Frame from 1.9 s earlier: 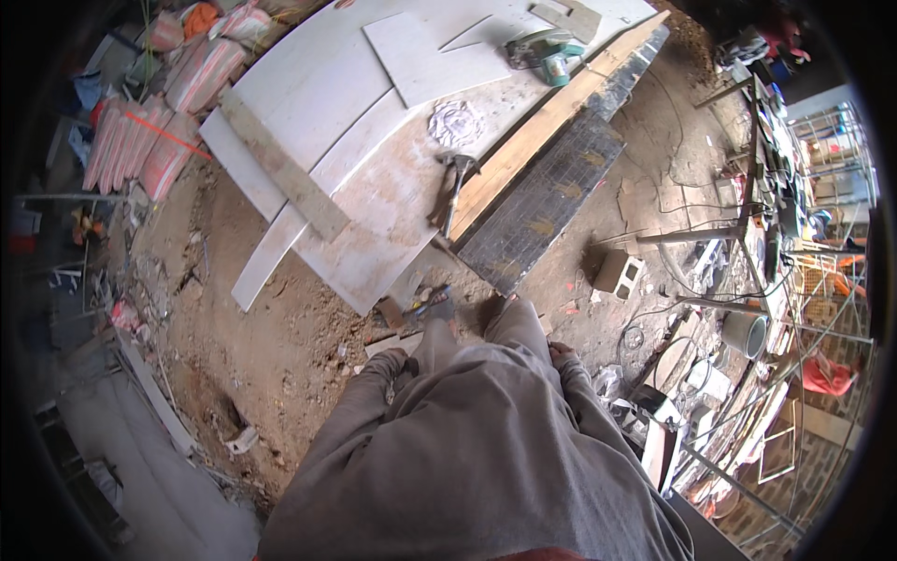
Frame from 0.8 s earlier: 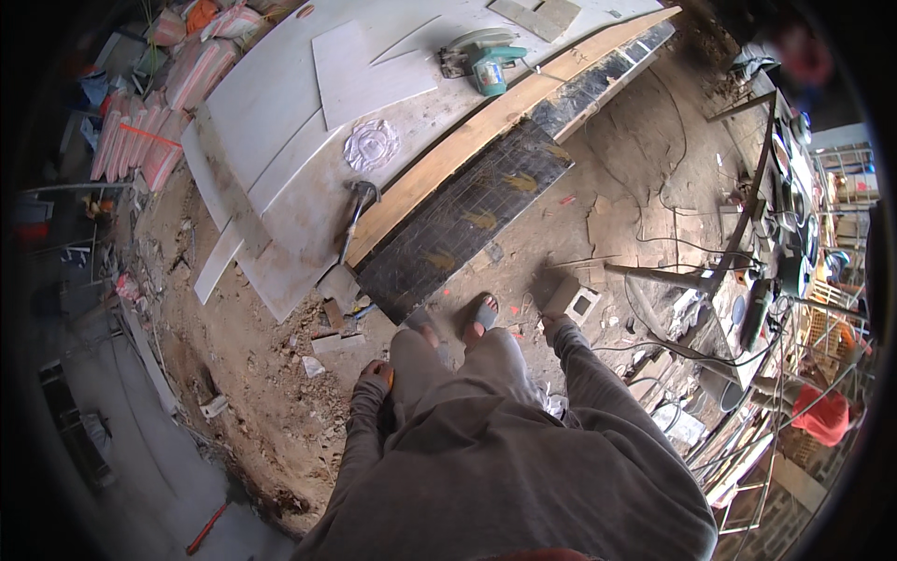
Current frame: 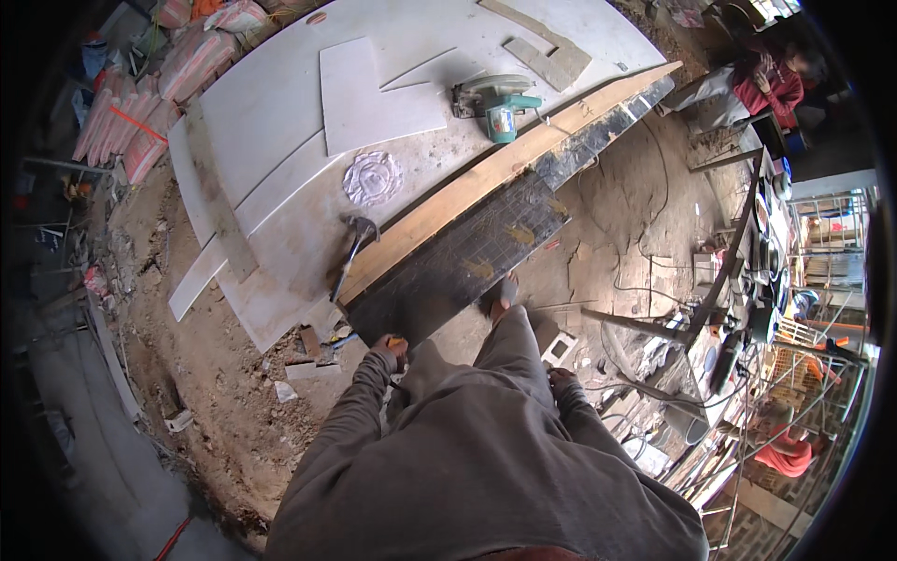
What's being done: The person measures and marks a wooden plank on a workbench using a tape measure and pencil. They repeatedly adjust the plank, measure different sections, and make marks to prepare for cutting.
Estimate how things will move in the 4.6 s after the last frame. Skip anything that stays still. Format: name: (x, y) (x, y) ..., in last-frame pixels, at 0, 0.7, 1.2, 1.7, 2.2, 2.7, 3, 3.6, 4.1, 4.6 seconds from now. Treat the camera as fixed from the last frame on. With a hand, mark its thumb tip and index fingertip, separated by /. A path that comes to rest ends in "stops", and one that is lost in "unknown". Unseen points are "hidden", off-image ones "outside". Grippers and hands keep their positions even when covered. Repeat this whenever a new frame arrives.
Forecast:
yellow and black tape measure: (397, 345) (431, 221) (428, 237) (428, 236) (422, 240) (429, 235) (437, 219) (454, 186) (448, 173) (448, 173)
long grey board offcut: (537, 63) (537, 63) (543, 52) (541, 50) (537, 44) (562, 43) (562, 43) (562, 43) (562, 43) hidden
metal nail: hidden (525, 66) (525, 66) (525, 66) (525, 66) (525, 66) (543, 89) (583, 147) (495, 209) hidden
left hand: (409, 342)/(403, 336) (440, 218)/(424, 216) (434, 234)/(423, 231) (434, 233)/(423, 231) (429, 237)/(418, 235) (437, 234)/(426, 229) (452, 230)/(448, 226) (464, 191)/(443, 182) (503, 223)/(498, 215) (433, 333)/(431, 331)
right hand: (552, 371)/(550, 371) (560, 103)/(565, 103) (569, 71)/(572, 70) (550, 71)/(548, 53) (554, 65)/(558, 45) (539, 70)/(541, 64) (528, 81)/(529, 81) (587, 158)/(584, 154) (508, 218)/(504, 225) (441, 206)/(437, 201)

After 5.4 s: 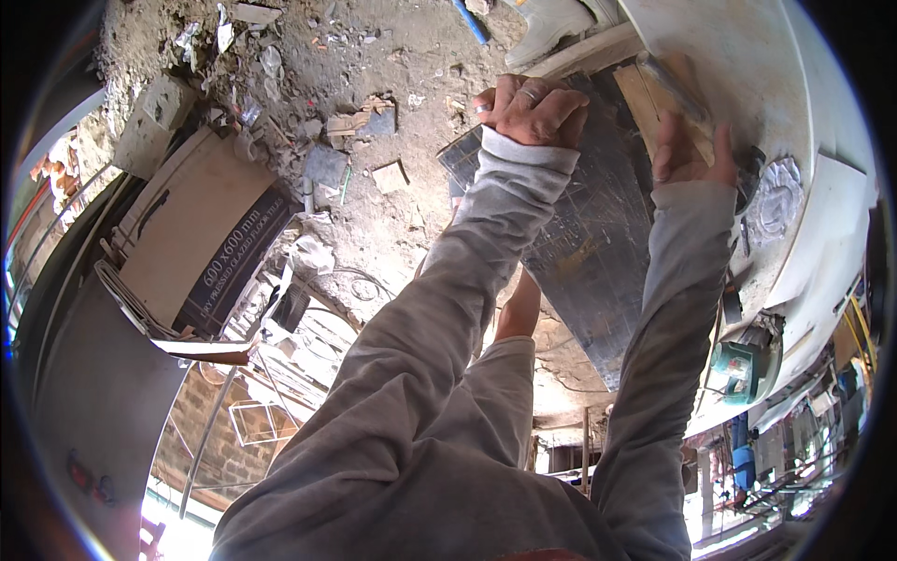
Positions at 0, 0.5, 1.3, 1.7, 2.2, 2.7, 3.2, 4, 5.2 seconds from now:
claw hammer: (676, 90) (676, 90) (722, 240) (663, 201) (654, 173) (667, 183) (656, 194) (646, 187) (619, 191)
left hand: (578, 116)/(582, 106) (576, 128)/(582, 117) (578, 113)/(576, 109) (578, 109)/(577, 104) (581, 113)/(580, 107) (563, 120)/(563, 96) (508, 146)/(518, 102) (510, 141)/(523, 94) (519, 131)/(510, 75)
right hand: (727, 126)/(676, 120) (730, 123)/(697, 133) (646, 265)/(648, 260) (631, 250)/(617, 258) (633, 234)/(622, 245) (639, 230)/(628, 245) (624, 225)/(633, 225) (615, 220)/(616, 228) (588, 213)/(603, 218)

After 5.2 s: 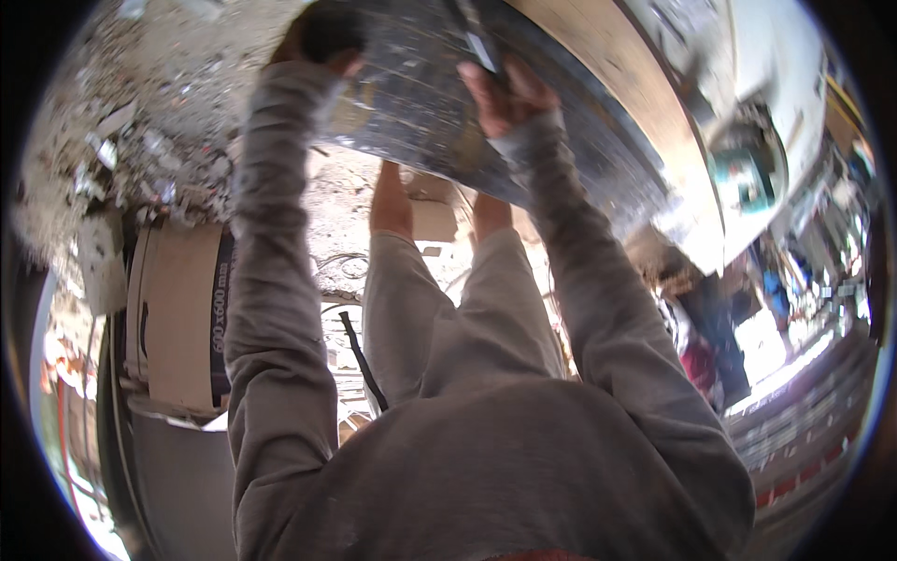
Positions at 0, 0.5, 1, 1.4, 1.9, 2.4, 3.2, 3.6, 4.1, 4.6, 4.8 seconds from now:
claw hammer: (476, 39) outside outside outside (733, 94) outside (498, 79) (501, 104) (486, 97) (436, 101) (414, 94)
left hand: (352, 50)/(314, 10) (375, 50)/(335, 11) (370, 52)/(332, 6) (375, 50)/(335, 7) (376, 54)/(337, 9) (361, 53)/(322, 11) (365, 53)/(321, 13) (341, 71)/(317, 28) (305, 71)/(310, 57) (280, 77)/(273, 50) (331, 62)/(321, 26)
right hand: (459, 80)/(485, 77) (494, 71)/(505, 73) (503, 76)/(519, 110) (474, 46)/(481, 76) (534, 65)/(515, 82) (448, 31)/(463, 53) (480, 126)/(497, 115) (487, 140)/(497, 127) (479, 138)/(486, 121) (464, 140)/(482, 137) (467, 143)/(479, 140)

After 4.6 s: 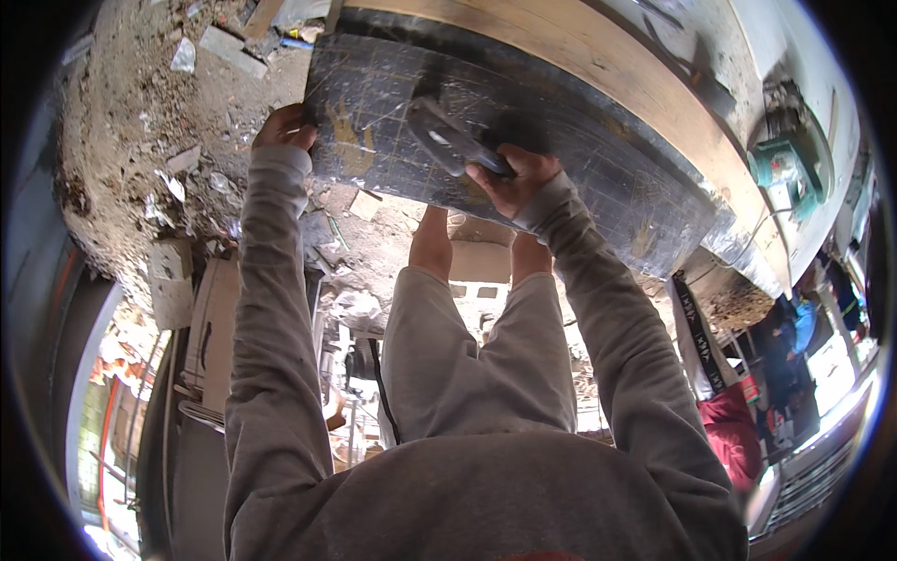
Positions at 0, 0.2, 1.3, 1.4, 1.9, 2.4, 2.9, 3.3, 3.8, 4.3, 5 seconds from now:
claw hammer: (454, 140) (431, 136) (575, 204) (584, 201) (726, 245) (749, 168) (745, 183) stops
left hand: (308, 131)/(300, 108) (337, 116)/(321, 87) (494, 45)/(495, 40) (503, 46)/(503, 37) (710, 149)/(720, 141) (686, 92)/(687, 78) (680, 100)/(678, 82) (688, 107)/(681, 83) (691, 109)/(692, 86) (700, 115)/(708, 95) (723, 272)/(723, 266)
right hand: (471, 174)/(494, 168) (474, 176)/(491, 172) (617, 245)/(613, 245) (625, 250)/(619, 248) (734, 269)/(729, 271) (765, 205)/(767, 203) (803, 195)/(797, 214) (820, 205)/(818, 214) (792, 171)/(796, 169) (788, 184)/(790, 185) (715, 283)/(718, 280)

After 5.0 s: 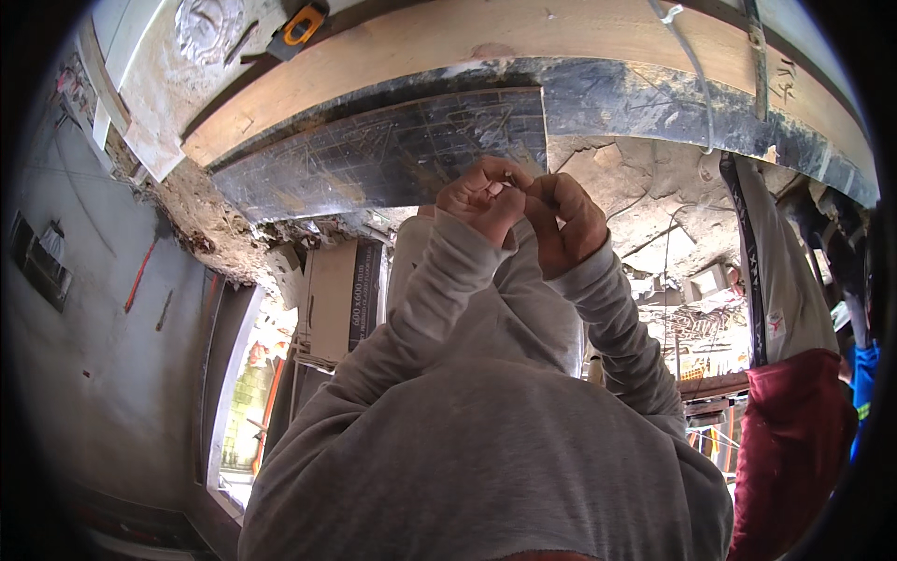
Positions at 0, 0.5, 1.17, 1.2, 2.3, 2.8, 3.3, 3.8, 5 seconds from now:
claw hammer: (757, 49) (692, 147) (563, 284) (541, 278) (538, 234) (572, 290) (553, 189) (570, 190) (536, 327)
left hand: (518, 184)/(523, 171) (515, 127)/(514, 121) (534, 123)/(532, 123) (533, 121)/(532, 121) (541, 135)/(537, 133) (543, 133)/(537, 131) (542, 132)/(536, 131) (533, 124)/(540, 103) (523, 108)/(544, 98)
right hand: (529, 202)/(534, 196) (623, 38)/(636, 40) (536, 291)/(510, 274) (522, 287)/(497, 277) (516, 257)/(498, 242) (533, 270)/(516, 249) (535, 243)/(529, 239) (540, 235)/(533, 244) (542, 310)/(520, 259)

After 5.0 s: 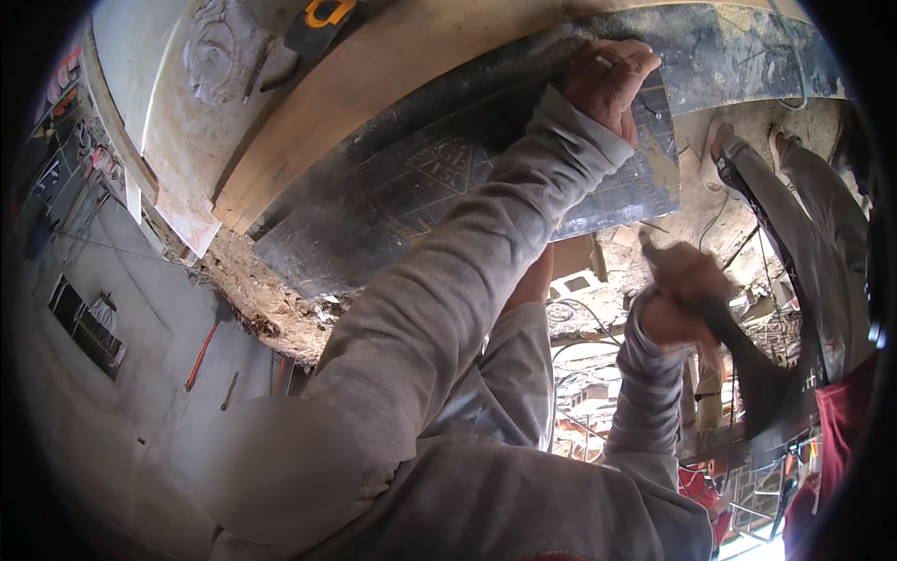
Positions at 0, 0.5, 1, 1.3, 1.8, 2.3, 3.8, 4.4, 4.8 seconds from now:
claw hammer: (750, 367) (772, 218) (687, 159) (686, 152) (697, 148) (703, 140) hidden hidden hidden
yellow and black tape measure: (321, 22) (321, 22) (321, 22) (321, 22) (321, 22) (321, 22) (353, 6) (366, 350) (348, 376)
left hand: (627, 89)/(654, 62) (632, 104)/(646, 67) (630, 100)/(647, 60) (637, 115)/(645, 64) (632, 96)/(649, 52) (633, 146)/(656, 97) (360, 17)/outside (377, 351)/(385, 327) (345, 370)/(359, 331)
right hand: (734, 344)/(686, 283) (707, 253)/(677, 253) (687, 214)/(673, 226) (682, 199)/(674, 203) (682, 187)/(682, 175) (710, 181)/(689, 196) (595, 246)/(589, 225) (381, 354)/(374, 321) (366, 389)/(354, 363)

